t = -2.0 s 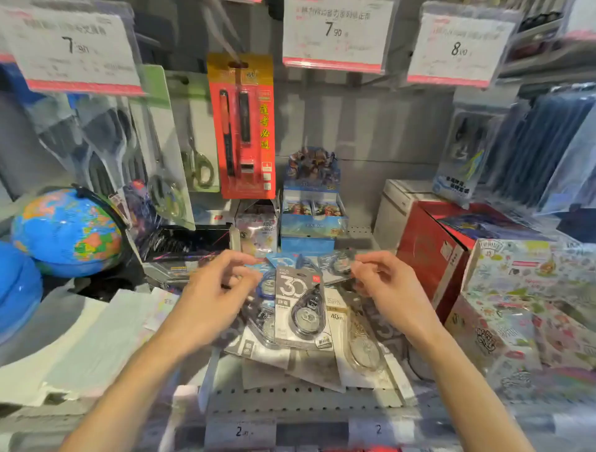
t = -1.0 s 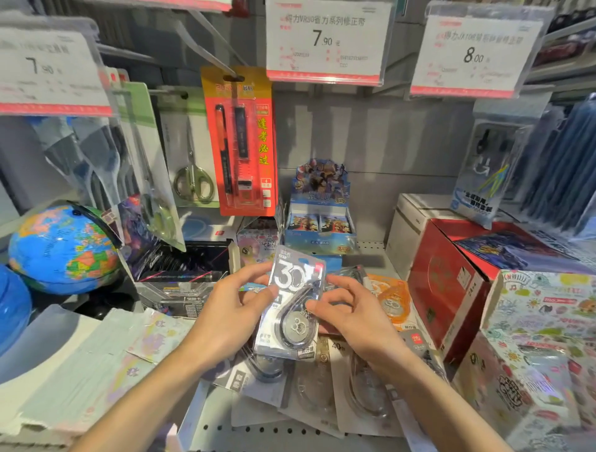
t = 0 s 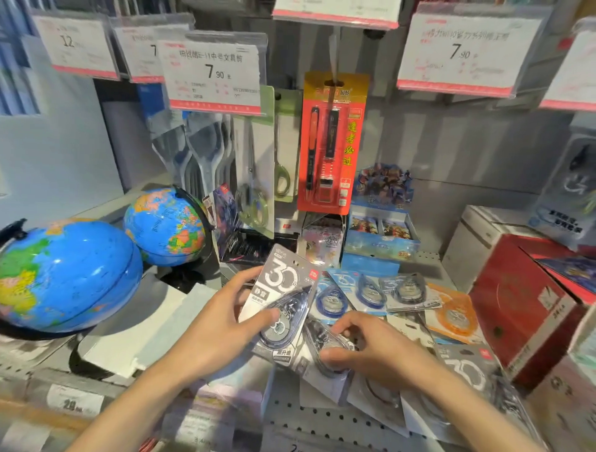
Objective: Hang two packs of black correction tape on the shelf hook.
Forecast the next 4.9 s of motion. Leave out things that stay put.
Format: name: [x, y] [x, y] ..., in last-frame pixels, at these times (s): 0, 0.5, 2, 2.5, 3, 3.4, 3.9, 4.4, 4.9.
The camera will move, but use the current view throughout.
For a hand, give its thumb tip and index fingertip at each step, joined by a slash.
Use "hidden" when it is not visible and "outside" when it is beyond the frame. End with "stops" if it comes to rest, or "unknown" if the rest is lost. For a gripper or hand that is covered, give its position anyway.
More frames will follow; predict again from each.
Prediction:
black correction tape pack: [279, 304] [281, 305] outside outside outside outside outside outside outside
black correction tape pack: [323, 354] [333, 327] outside outside hidden hidden outside outside hidden
left hand: [275, 315]/[270, 272] [276, 315]/[269, 272] outside outside outside outside outside outside outside
right hand: [321, 350]/[330, 326] [326, 328]/[341, 314] outside outside outside outside outside [571, 152]/[582, 132] outside

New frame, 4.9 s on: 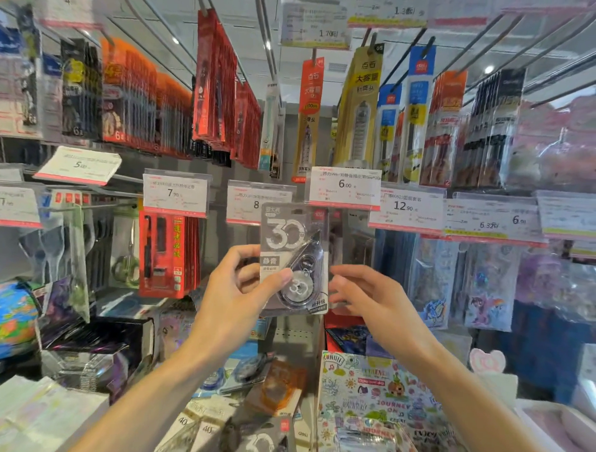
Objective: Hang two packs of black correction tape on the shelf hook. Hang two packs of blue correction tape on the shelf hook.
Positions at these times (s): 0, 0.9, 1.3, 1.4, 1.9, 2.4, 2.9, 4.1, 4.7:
black correction tape pack: [294, 259] [350, 283] [344, 266] [339, 262] [330, 254] [330, 256] [319, 248] [316, 242] [316, 242]
left hand: [287, 272]/[271, 251] [312, 215]/[312, 181] [311, 181]/[316, 175] [308, 180]/[315, 174] [303, 186]/[310, 179] [295, 207]/[303, 195] [307, 258]/[292, 223] [300, 274]/[299, 264] [202, 401]/[203, 377]
right hand: [337, 277]/[329, 269] [373, 297]/[377, 270] [364, 281]/[370, 255] [358, 276]/[366, 253] [349, 266]/[359, 246] [345, 265]/[365, 238] [342, 258]/[350, 231] [373, 271]/[369, 272] [360, 400]/[354, 406]

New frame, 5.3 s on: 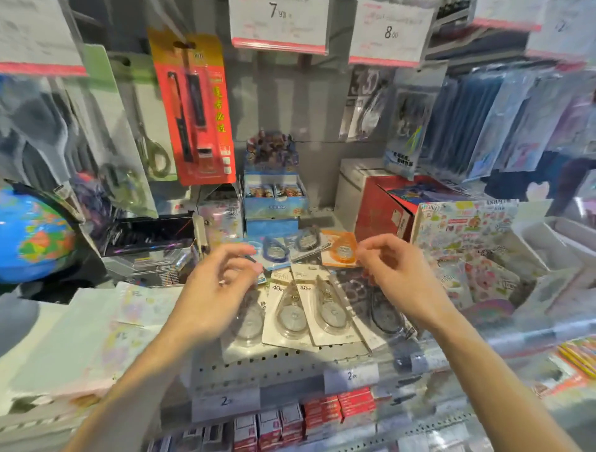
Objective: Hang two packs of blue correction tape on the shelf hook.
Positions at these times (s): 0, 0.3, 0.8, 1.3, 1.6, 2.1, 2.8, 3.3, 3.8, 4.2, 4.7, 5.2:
black correction tape pack: [374, 306] [365, 301] [360, 303] [354, 275] [321, 262] [284, 238] [258, 238] [257, 240] [256, 240] [255, 239] [262, 227] [261, 220]
black correction tape pack: [305, 242] [305, 242] [305, 242] hidden hidden hidden [303, 242] [299, 243] [300, 240] [308, 233] [313, 225] [318, 228]
left hand: [256, 266]/[256, 254] [294, 282]/[296, 274] [329, 276]/[333, 266] [323, 249]/[326, 241] [293, 232]/[294, 229] [282, 249]/[268, 231] [254, 249]/[245, 229] [255, 249]/[245, 229] [255, 247]/[243, 226] [255, 247]/[244, 228] [258, 238]/[248, 219] [259, 233]/[245, 205]
right hand: [360, 248]/[357, 249] [356, 293]/[363, 275] [355, 300]/[365, 266] [352, 267]/[357, 238] [338, 260]/[337, 241] [311, 239]/[306, 228] [293, 242]/[315, 248] [296, 247]/[318, 254] [295, 247]/[313, 221] [318, 228]/[326, 223] [320, 243]/[325, 222] [318, 237]/[328, 216]

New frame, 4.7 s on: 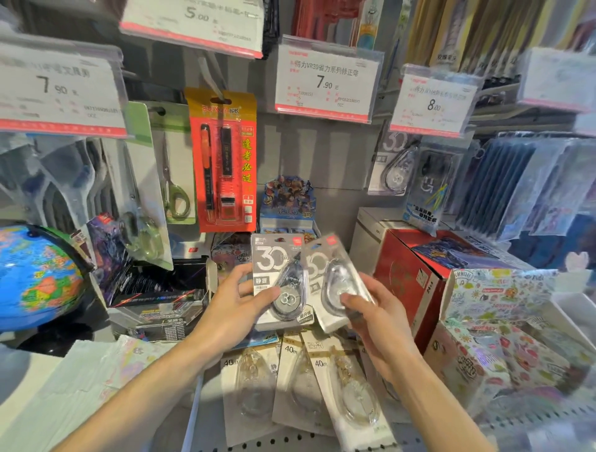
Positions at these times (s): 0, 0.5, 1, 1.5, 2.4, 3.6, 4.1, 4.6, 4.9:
black correction tape pack: [280, 281] [283, 277] [394, 229] [509, 157] [539, 111] [454, 152] [457, 193] [488, 200] [508, 194]
black correction tape pack: [333, 281] [342, 290] [504, 238] outside [558, 172] [452, 162] [520, 126] [520, 126] hidden
white 6.00 price tag: [559, 80] [559, 80] [559, 80] [559, 80] [557, 56] [519, 85] [519, 85] [519, 85] [523, 85]
left hand: [275, 292]/[265, 271] [278, 291]/[265, 258] [391, 247]/[383, 209] [528, 176]/[525, 115] [565, 137]/[536, 66] [455, 176]/[461, 137] [467, 208]/[447, 174] [493, 197]/[484, 163] [531, 114]/[542, 59]
right hand: [340, 302]/[345, 279] [343, 301]/[352, 275] [497, 257]/[506, 238] [558, 245]/[573, 224] [525, 203]/[525, 180] [437, 172]/[443, 161] [482, 187]/[466, 183] [506, 218]/[505, 191] [545, 216]/[532, 183]

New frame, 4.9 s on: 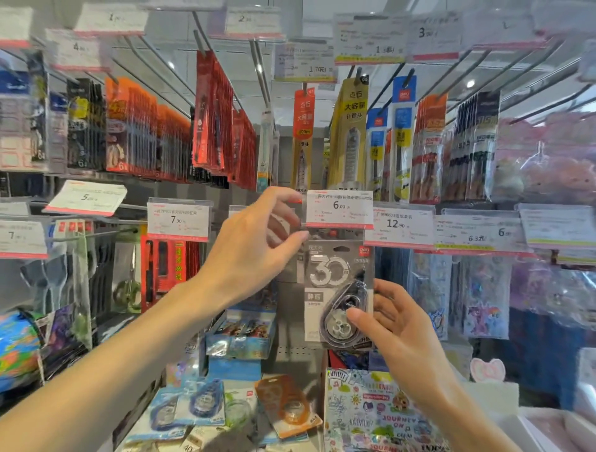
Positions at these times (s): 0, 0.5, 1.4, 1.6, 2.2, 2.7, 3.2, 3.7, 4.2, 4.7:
black correction tape pack: [339, 294] [335, 274] [326, 272] [320, 268] [315, 263] stops
left hand: [308, 235]/[302, 200] [305, 208]/[307, 202] [298, 280]/[296, 266] [302, 279]/[289, 244] [299, 262]/[290, 245] [296, 280]/[297, 271] [270, 374]/[272, 360] [147, 388]/[148, 374] [153, 408]/[157, 394] [187, 397]/[191, 380]
right hand: [352, 315]/[359, 285] [345, 292]/[360, 262] [338, 279]/[357, 249] [333, 274]/[347, 249] [324, 264]/[337, 248] [367, 284]/[364, 282] [407, 385]/[398, 385] [304, 392]/[295, 390] [223, 416]/[222, 414] [217, 397]/[219, 418]

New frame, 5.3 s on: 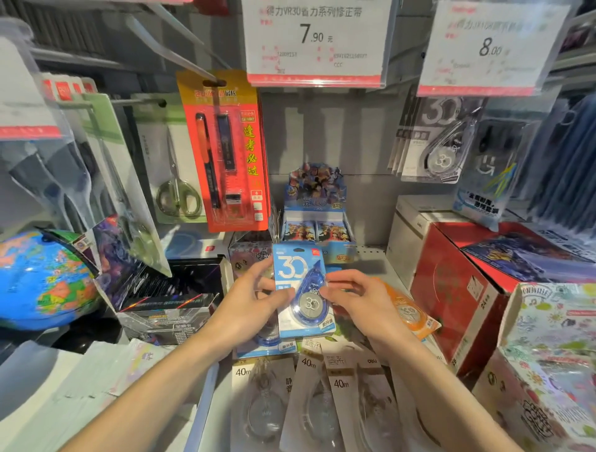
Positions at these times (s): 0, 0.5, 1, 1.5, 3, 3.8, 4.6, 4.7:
blue correction tape pack: [303, 291] [253, 297] [213, 303] [218, 305] [488, 217] outside outside outside
blue correction tape pack: [264, 336] [264, 331] [264, 327] [279, 317] outside outside outside outside
left hand: [292, 289]/[280, 253] [251, 309]/[242, 255] [209, 313]/[200, 265] [213, 314]/[203, 269] [478, 248]/[446, 186] outside outside outside
right hand: [321, 291]/[325, 279] [307, 292]/[300, 293] [248, 321]/[276, 314] [267, 315]/[291, 288] outside outside outside outside

